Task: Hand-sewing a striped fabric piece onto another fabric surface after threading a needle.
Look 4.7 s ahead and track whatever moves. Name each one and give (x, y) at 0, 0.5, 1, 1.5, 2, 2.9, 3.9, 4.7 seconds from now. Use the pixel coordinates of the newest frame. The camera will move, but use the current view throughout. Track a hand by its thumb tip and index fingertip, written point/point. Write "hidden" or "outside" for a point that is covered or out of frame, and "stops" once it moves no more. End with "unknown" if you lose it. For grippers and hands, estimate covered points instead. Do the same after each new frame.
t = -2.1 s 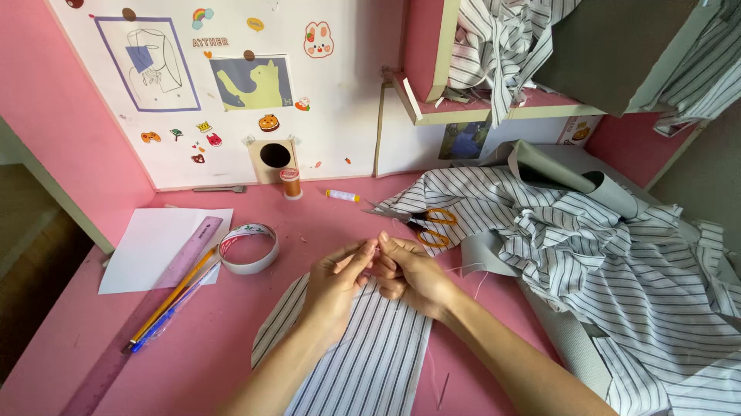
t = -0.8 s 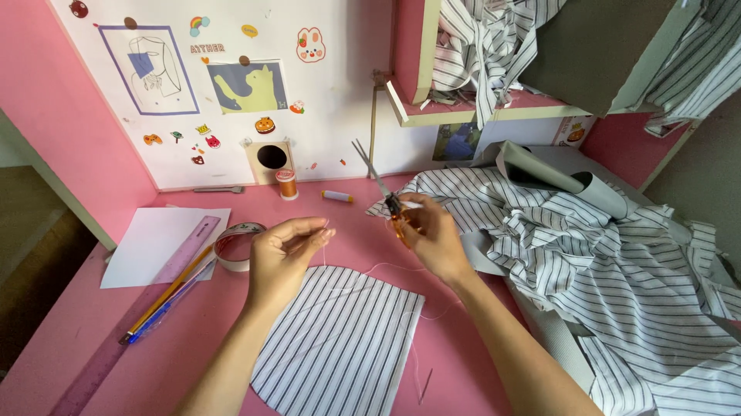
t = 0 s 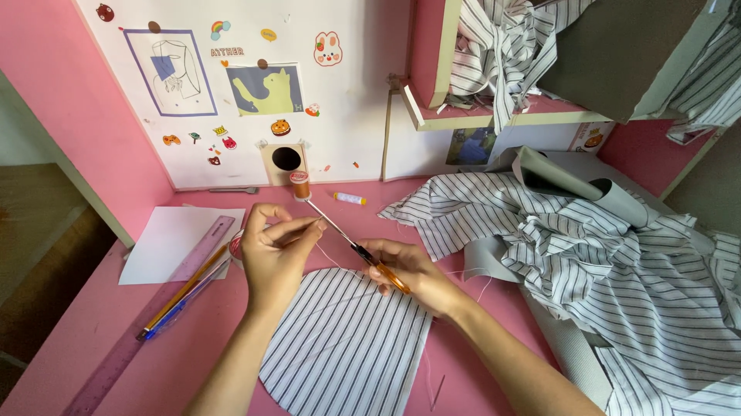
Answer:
orange-handled scissors: (364, 253) (361, 253) (360, 253) (362, 252) (363, 253) (423, 236) (431, 239) (431, 239)
sewing needle: (438, 392) (438, 392) (438, 392) (438, 392) (438, 392) (438, 392) (438, 392) (541, 386)
white thread: (329, 258) (326, 260) (325, 259) (326, 258) (327, 261) (398, 285) (383, 277) (282, 314)
left hand: (322, 226)/(294, 221) (324, 230)/(300, 229) (329, 229)/(303, 228) (325, 227)/(295, 226) (326, 229)/(296, 225) (327, 241)/(326, 215) (278, 212)/(261, 183) (87, 225)/(56, 210)
right hand: (371, 269)/(358, 249) (365, 274)/(360, 248) (364, 276)/(360, 246) (365, 273)/(361, 244) (366, 276)/(363, 244) (435, 246)/(435, 239) (541, 404)/(536, 384) outside/(549, 405)

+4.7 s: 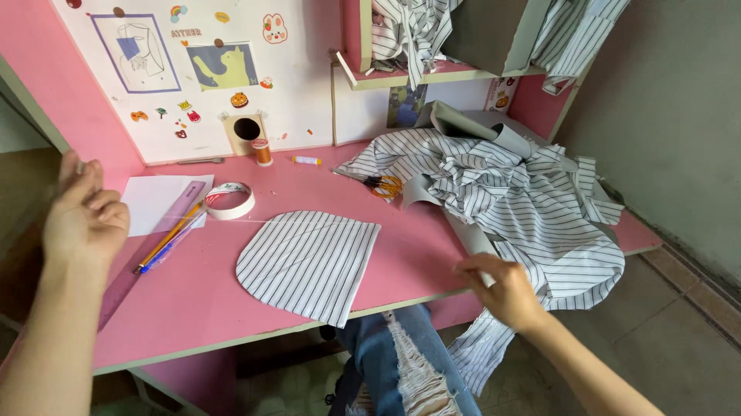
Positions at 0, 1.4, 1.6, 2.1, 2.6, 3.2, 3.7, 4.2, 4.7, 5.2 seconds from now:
rounded striped fabric piece: (309, 263) (309, 263) (309, 263) (309, 263) (301, 268) (326, 287) (327, 282) (328, 282) (324, 271) (321, 276)
sewing needle: (459, 270) (674, 211) (703, 220) hidden hidden hidden hidden hidden hidden (332, 219)
white thread: (261, 221) (437, 226) (516, 239) (669, 306) (563, 347) hidden hidden hidden hidden hidden
left hand: (94, 168)/(67, 156) (173, 237)/(157, 231) (209, 258)/(191, 245) (291, 325)/(296, 284) (361, 307)/(366, 282) (374, 254)/(372, 220) (365, 226)/(353, 197) (342, 217)/(341, 204) (331, 214)/(332, 214) (329, 212)/(328, 210)
right hand: (461, 276)/(456, 267) (673, 211)/(667, 212) (708, 221)/(716, 212) outside (553, 184)/(545, 186) (387, 281)/(383, 272) (398, 296)/(384, 277) (387, 216)/(385, 228) (331, 204)/(337, 212) (331, 206)/(332, 216)

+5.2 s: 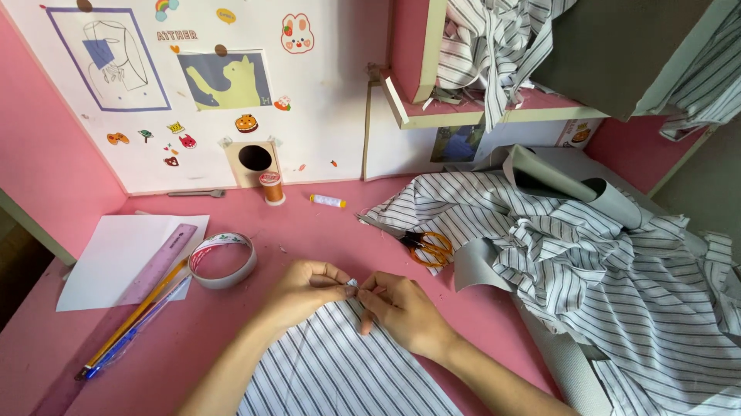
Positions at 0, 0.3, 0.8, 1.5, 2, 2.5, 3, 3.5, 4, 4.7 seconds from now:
rounded striped fabric piece: (336, 372) (336, 374) (335, 375) (339, 375) (359, 379) (357, 360) (351, 363) (348, 364) (342, 375) (323, 389)
sewing needle: (357, 291) (355, 290) (354, 290) (357, 291) (363, 281) (369, 271) (369, 268) (367, 268) (455, 244) (564, 214)
white thread: hidden hidden hidden hidden hidden hidden hidden hidden (426, 350) (442, 281)
left hand: (355, 292)/(353, 287) (356, 292)/(352, 287) (353, 292)/(351, 288) (356, 292)/(356, 289) (350, 294)/(363, 294) (355, 268)/(353, 266) (363, 271)/(353, 287) (350, 265)/(355, 263) (359, 295)/(365, 290) (356, 313)/(360, 307)
right hand: (359, 292)/(359, 308) (359, 294)/(359, 308) (360, 293)/(358, 306) (363, 293)/(359, 308) (372, 288)/(378, 308) (374, 276)/(370, 295) (377, 268)/(365, 279) (370, 275)/(365, 287) (367, 266)/(367, 289) (555, 206)/(549, 216)

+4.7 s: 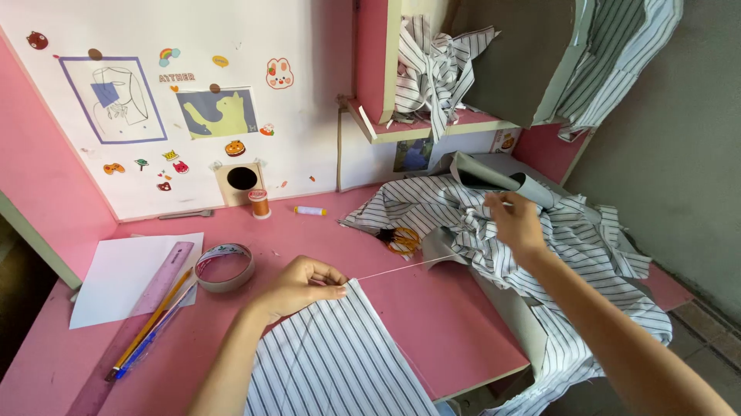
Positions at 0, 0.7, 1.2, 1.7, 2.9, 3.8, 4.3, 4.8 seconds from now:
rounded striped fabric piece: (324, 363) (328, 364) (323, 357) (317, 351) (337, 341) (352, 345) (344, 312) (350, 319)
sewing needle: (496, 201) hidden hidden hidden (343, 266) (352, 267) (373, 225) (364, 253)
white thread: (411, 266) (371, 287) (362, 253) (365, 255) (447, 279) (452, 279) (464, 267) (463, 262)
left hand: (347, 293)/(349, 289) (346, 299)/(349, 290) (335, 293)/(340, 287) (336, 294)/(338, 290) (338, 266)/(337, 262) (345, 274)/(347, 268) (346, 247)/(344, 249) (359, 263)/(359, 260)
right hand: (489, 195)/(486, 204) (371, 284)/(367, 275) (382, 237)/(382, 235) (400, 219)/(398, 217) (350, 269)/(343, 273) (355, 267)/(358, 278) (389, 225)/(397, 228) (370, 244)/(368, 245)

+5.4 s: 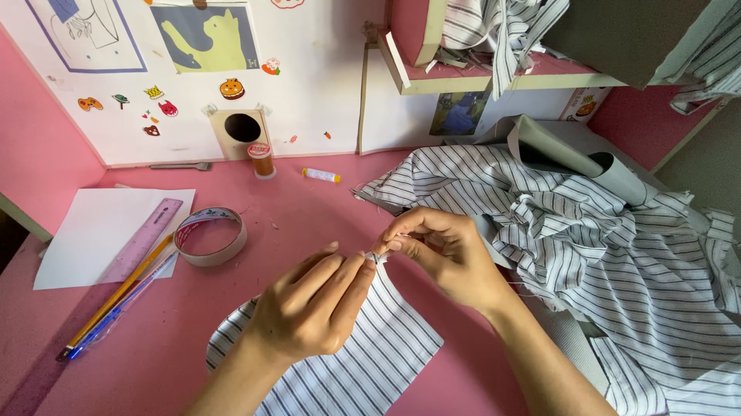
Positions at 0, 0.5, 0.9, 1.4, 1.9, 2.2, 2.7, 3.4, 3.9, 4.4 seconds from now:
left hand: (364, 278)/(368, 268) (362, 276)/(367, 267) (364, 275)/(369, 269) (362, 271)/(367, 265) (365, 262)/(361, 266) (366, 264)/(363, 265) (368, 271)/(372, 272) (379, 273)/(376, 276) (372, 266)/(369, 270) (371, 263)/(371, 264)
right hand: (391, 243)/(385, 241) (391, 246)/(386, 244) (392, 245)/(386, 244) (390, 247)/(383, 246) (390, 243)/(386, 246) (388, 247)/(383, 246) (379, 250)/(379, 249) (380, 253)/(371, 251) (382, 241)/(377, 242) (383, 239)/(387, 239)

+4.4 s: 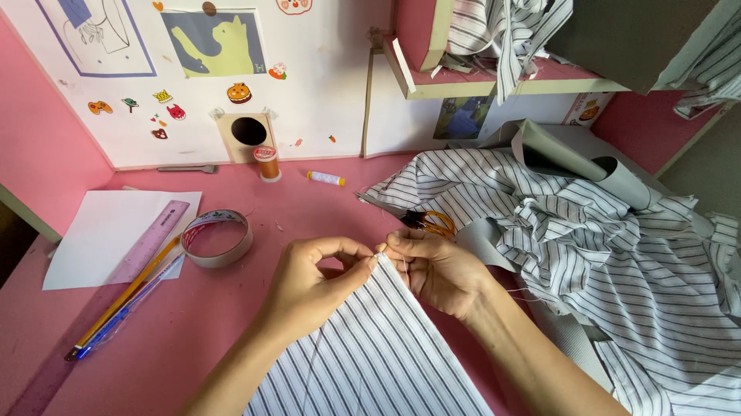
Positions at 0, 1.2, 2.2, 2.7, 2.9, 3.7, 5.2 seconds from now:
rounded striped fabric piece: (361, 355) (355, 358) (340, 332) (334, 325) (334, 326) (341, 332) (357, 365)
sewing needle: (381, 252) (369, 251) (370, 250) (382, 240) (404, 219) (382, 248) (380, 266)
white thread: (521, 294) (506, 295) (494, 288) (516, 292) (522, 292) stops
left hand: (376, 265)/(375, 266) (371, 259)/(363, 258) (356, 255)/(362, 249) (340, 246)/(349, 252) (352, 253)/(355, 261) (365, 264)/(367, 263) (368, 274)/(370, 277)
right hand: (388, 241)/(391, 241) (378, 249)/(376, 244) (366, 258)/(357, 249) (385, 244)/(383, 250) (414, 217)/(421, 206) (392, 245)/(380, 246) (376, 257)/(386, 270)

